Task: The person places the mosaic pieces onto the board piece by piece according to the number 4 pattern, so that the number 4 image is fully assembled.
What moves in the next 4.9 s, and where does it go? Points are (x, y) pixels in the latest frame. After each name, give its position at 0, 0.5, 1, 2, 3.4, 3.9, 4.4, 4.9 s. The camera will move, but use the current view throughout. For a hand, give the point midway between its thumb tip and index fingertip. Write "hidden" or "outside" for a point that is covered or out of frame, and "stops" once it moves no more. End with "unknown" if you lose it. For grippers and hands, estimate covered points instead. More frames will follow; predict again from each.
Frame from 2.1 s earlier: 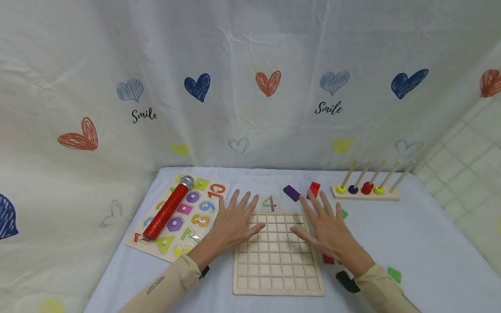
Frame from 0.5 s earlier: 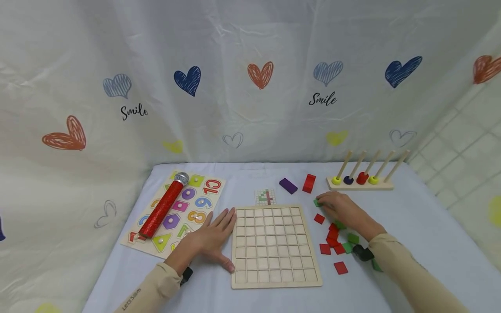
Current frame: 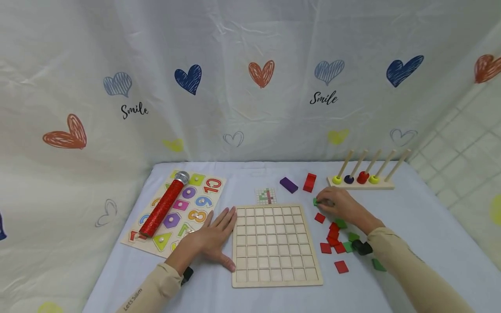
green square mosaic tile: (316, 202) (296, 205) (280, 212) stops
green square mosaic tile: (339, 204) (339, 204) (339, 204) (339, 204) (339, 203) (331, 202) (311, 205) (289, 211)
right hand: (324, 206) (305, 208) (289, 215) (292, 214) (345, 208) (337, 206) (317, 209) (296, 215)

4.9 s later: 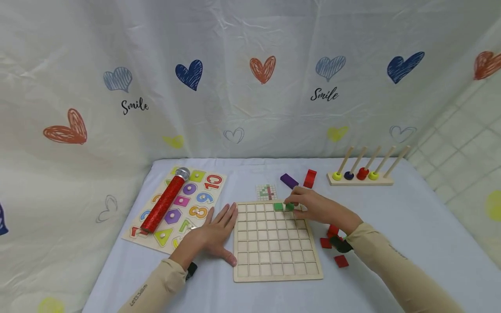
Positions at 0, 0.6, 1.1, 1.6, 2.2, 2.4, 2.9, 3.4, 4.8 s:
green square mosaic tile: (290, 207) (272, 214) stops
lime green square mosaic tile: (341, 219) (341, 219) (341, 219) (341, 219) hidden hidden hidden (342, 218) (309, 212)
right hand: (297, 211) (280, 218) (278, 221) (287, 219) (305, 218) (311, 219) (332, 221) (344, 225) (313, 217)

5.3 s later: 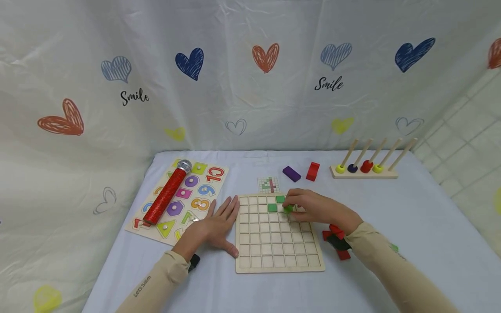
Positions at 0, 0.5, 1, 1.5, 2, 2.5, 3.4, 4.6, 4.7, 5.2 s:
lime green square mosaic tile: (288, 209) (266, 216) stops
lime green square mosaic tile: (357, 226) (357, 226) (357, 226) (357, 226) (357, 226) (357, 226) (357, 226) (343, 222) (340, 222) (316, 221)
right hand: (294, 214) (276, 220) (271, 223) (275, 219) (289, 219) (306, 220) (352, 229) (346, 230) (344, 229) (321, 228)

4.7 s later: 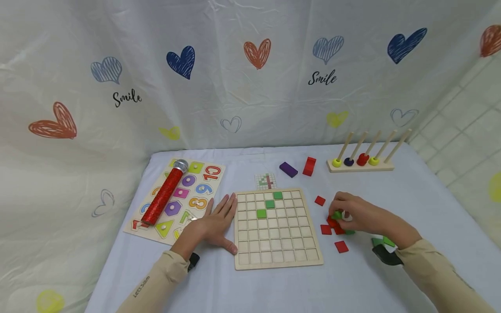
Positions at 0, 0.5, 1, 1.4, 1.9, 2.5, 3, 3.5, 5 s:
lime green square mosaic tile: (337, 216) (312, 216) (286, 215) (268, 221) (254, 224) stops
right hand: (340, 223) (318, 222) (292, 222) (273, 228) (259, 229) (260, 230) (270, 217) (291, 217) (353, 239)

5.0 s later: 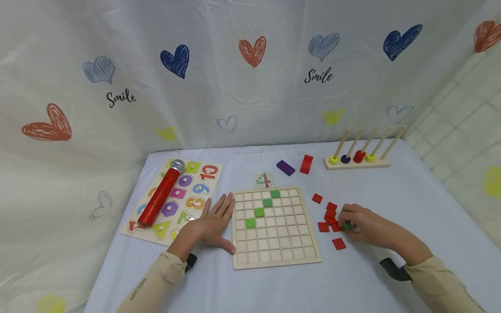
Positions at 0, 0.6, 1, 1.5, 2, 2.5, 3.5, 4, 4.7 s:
green square mosaic tile: (347, 226) (333, 221) (315, 219) (290, 224) (268, 225) (254, 232) stops
right hand: (349, 236) (338, 228) (321, 227) (295, 231) (274, 232) (259, 238) (264, 235) (277, 233) (296, 230)

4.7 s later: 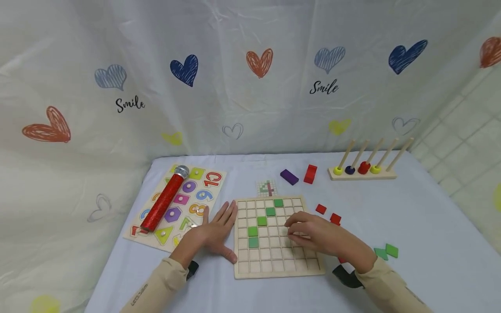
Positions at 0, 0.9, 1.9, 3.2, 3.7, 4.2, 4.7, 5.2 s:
lime green square mosaic tile: (391, 250) hidden (392, 249) (340, 243) (311, 234) (280, 240) (265, 241) (262, 240)
right hand: (299, 240) (348, 244) (396, 255) (344, 253) (318, 242) (287, 247) (272, 249) (274, 249)

